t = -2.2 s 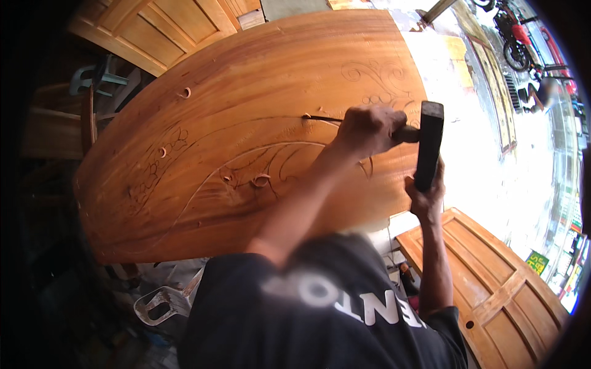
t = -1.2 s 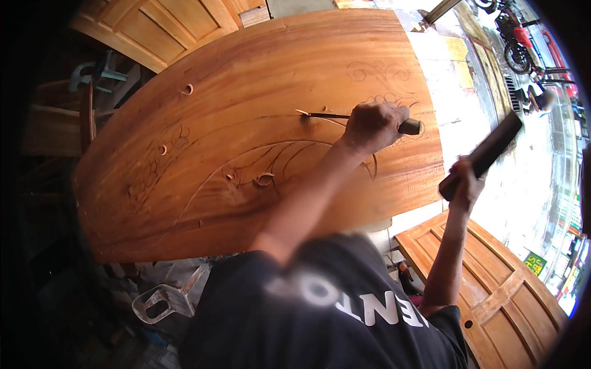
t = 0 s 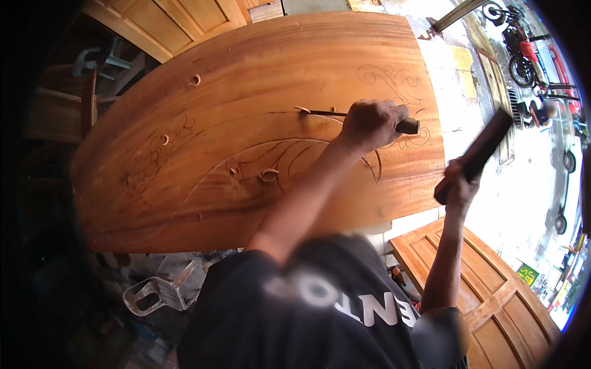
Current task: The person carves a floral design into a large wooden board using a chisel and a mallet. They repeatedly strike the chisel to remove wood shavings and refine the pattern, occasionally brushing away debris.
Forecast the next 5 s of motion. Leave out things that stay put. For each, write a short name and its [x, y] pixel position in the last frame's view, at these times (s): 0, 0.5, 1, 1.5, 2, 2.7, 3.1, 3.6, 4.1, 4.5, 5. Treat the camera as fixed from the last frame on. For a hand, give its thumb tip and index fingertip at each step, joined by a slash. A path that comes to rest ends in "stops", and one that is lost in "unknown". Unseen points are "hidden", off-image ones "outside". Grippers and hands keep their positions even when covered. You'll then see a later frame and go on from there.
wood chisel: [362, 119] [356, 116] [357, 113] [348, 111] [344, 112] [338, 105] [333, 104] [329, 103] [318, 106] [316, 105] [311, 107]
dark wooden block mallet: [475, 157] [493, 166] [477, 156] [415, 131] [416, 126] [480, 147] [483, 140] [450, 126] [396, 114] [394, 113] [395, 110]
left hand: [408, 126]/[400, 120] [399, 123]/[396, 116] [398, 118]/[392, 111] [396, 113]/[386, 107] [387, 114]/[381, 109] [382, 104]/[373, 100] [385, 101]/[372, 96] [374, 99]/[367, 92] [374, 104]/[360, 97] [366, 102]/[361, 95] [355, 100]/[350, 93]
right hand: [451, 160]/[462, 149] [458, 158]/[460, 154] [444, 154]/[448, 145] [417, 152]/[431, 131] [407, 157]/[425, 131] [442, 137]/[443, 129] [442, 133]/[444, 123] [428, 131]/[435, 118] [393, 140]/[406, 120] [393, 138]/[404, 121] [392, 135]/[409, 110]

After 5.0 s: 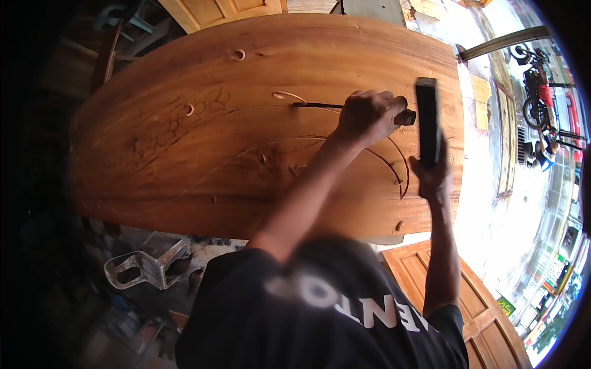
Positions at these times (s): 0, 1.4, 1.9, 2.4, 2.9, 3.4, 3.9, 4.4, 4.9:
wood chisel: [356, 110] [336, 99] [331, 94] [329, 96] [319, 98] [264, 161] [229, 171] [189, 205] [187, 214]
dark wooden block mallet: [428, 129] [474, 128] [491, 140] [434, 127] [392, 114] [448, 207] [447, 211] [446, 208] [447, 194]
large carved wooden board: [291, 134] [291, 134] [291, 134] [291, 134] [291, 134] [291, 134] [291, 131] [273, 122] [253, 119]
left hand: [399, 113]/[396, 105] [388, 100]/[381, 93] [385, 91]/[372, 87] [383, 90]/[369, 88] [372, 91]/[359, 89] [308, 103]/[288, 117] [244, 176]/[230, 137] [207, 204]/[179, 180] [202, 211]/[176, 193]
right hand: [422, 152]/[441, 132] [445, 136]/[448, 129] [455, 134]/[455, 129] [411, 136]/[424, 120] [380, 141]/[397, 119] [431, 210]/[437, 196] [437, 210]/[442, 197] [442, 204]/[433, 195] [445, 189]/[439, 178]

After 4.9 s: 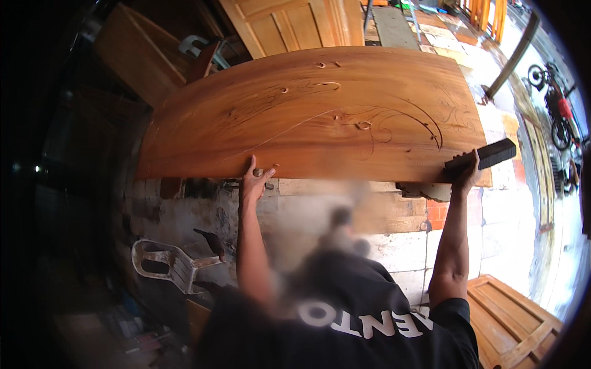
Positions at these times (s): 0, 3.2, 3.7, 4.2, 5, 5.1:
wood chisel: [259, 173] hidden hidden hidden [219, 173] [221, 167]
dark wooden block mallet: [479, 160] hidden hidden [489, 168] [485, 165] [483, 163]
large carved wooden board: [328, 109] [286, 121] [287, 119] [292, 116] [321, 112] [320, 112]
left hand: [274, 170]/[254, 156] [232, 175]/[214, 168] [231, 174]/[213, 168] [232, 176]/[217, 167] [231, 172]/[222, 172] [234, 165]/[223, 160]

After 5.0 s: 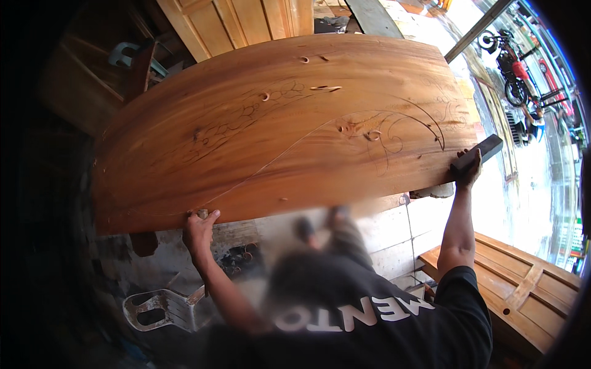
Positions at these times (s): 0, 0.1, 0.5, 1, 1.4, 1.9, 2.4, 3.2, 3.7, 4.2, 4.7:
wood chisel: [202, 215] [204, 209] [358, 174] [384, 146] [387, 91] [383, 92] [385, 87] [377, 88] [376, 86] [372, 90] [369, 87]
dark wooden block mallet: [477, 155] [476, 155] [481, 154] [460, 142] [475, 146] [470, 104] [469, 99] [432, 99] [433, 95] [451, 90] [467, 82]
left hand: [217, 211]/[203, 211] [220, 204]/[203, 199] [396, 180]/[394, 160] [416, 157]/[406, 136] [428, 98]/[413, 86] [423, 93]/[407, 84] [426, 84]/[411, 75] [399, 86]/[393, 78] [398, 81]/[392, 76] [398, 87]/[392, 81] [394, 82]/[389, 77]
right hand: [478, 152]/[470, 149] [477, 152]/[468, 150] [457, 155]/[470, 152] [438, 157]/[446, 153] [450, 159]/[453, 159] [450, 119]/[454, 117] [451, 114]/[456, 108] [428, 125]/[434, 112] [428, 116]/[433, 105] [439, 108]/[443, 101] [446, 92]/[445, 91]

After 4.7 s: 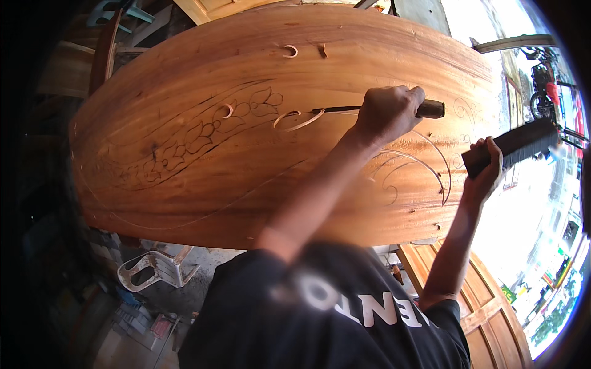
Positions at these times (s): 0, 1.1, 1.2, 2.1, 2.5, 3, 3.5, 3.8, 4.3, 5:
wood chisel: [380, 109] [374, 109] [373, 109] [375, 103] [368, 102] [363, 98] [363, 105] [353, 101] [357, 109] [350, 105]
dark wooden block mallet: [510, 148] [493, 133] [501, 135] [487, 130] [466, 123] [438, 102] [496, 181] [477, 171] [479, 176] [467, 167]
left hand: [419, 111]/[413, 105] [413, 112]/[406, 105] [411, 111]/[405, 105] [404, 101]/[401, 95] [400, 96]/[398, 91] [415, 112]/[399, 106] [415, 112]/[403, 107] [411, 109]/[397, 102] [409, 117]/[398, 113] [399, 112]/[389, 109]
right hand: [479, 145]/[479, 139] [468, 148]/[475, 143] [478, 144]/[480, 144] [464, 137]/[472, 120] [451, 133]/[464, 119] [430, 136]/[455, 112] [472, 152]/[478, 145] [477, 154]/[476, 155] [497, 154]/[497, 155] [459, 156]/[479, 141]

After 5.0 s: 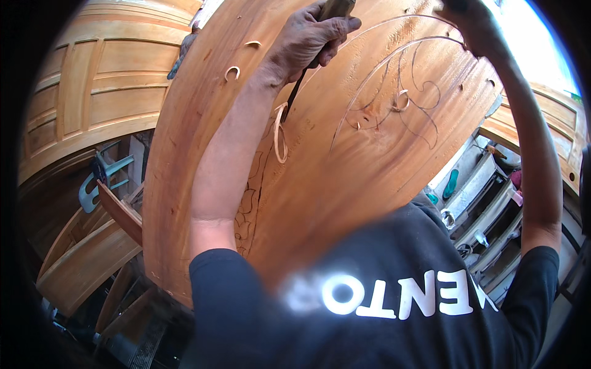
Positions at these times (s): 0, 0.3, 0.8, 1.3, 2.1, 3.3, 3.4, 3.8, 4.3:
wood chisel: [314, 57] [308, 60] [309, 60] [311, 65] [308, 65] [290, 78] [297, 75] [302, 77] [297, 83]
dark wooden block mallet: [457, 7] [388, 12] [423, 6] [464, 10] outside [390, 5] [451, 6] [461, 4] [461, 12]
left hand: [354, 20]/[346, 26] [348, 20]/[341, 27] [348, 25]/[336, 30] [358, 40]/[350, 35] [349, 38]/[339, 35] [335, 44]/[327, 39] [336, 45]/[326, 41] [338, 53]/[333, 46] [336, 61]/[332, 54]
right hand: [442, 4]/outside [418, 32]/outside [427, 5]/outside [449, 2]/outside [420, 12]/outside [410, 31]/outside outside outside outside

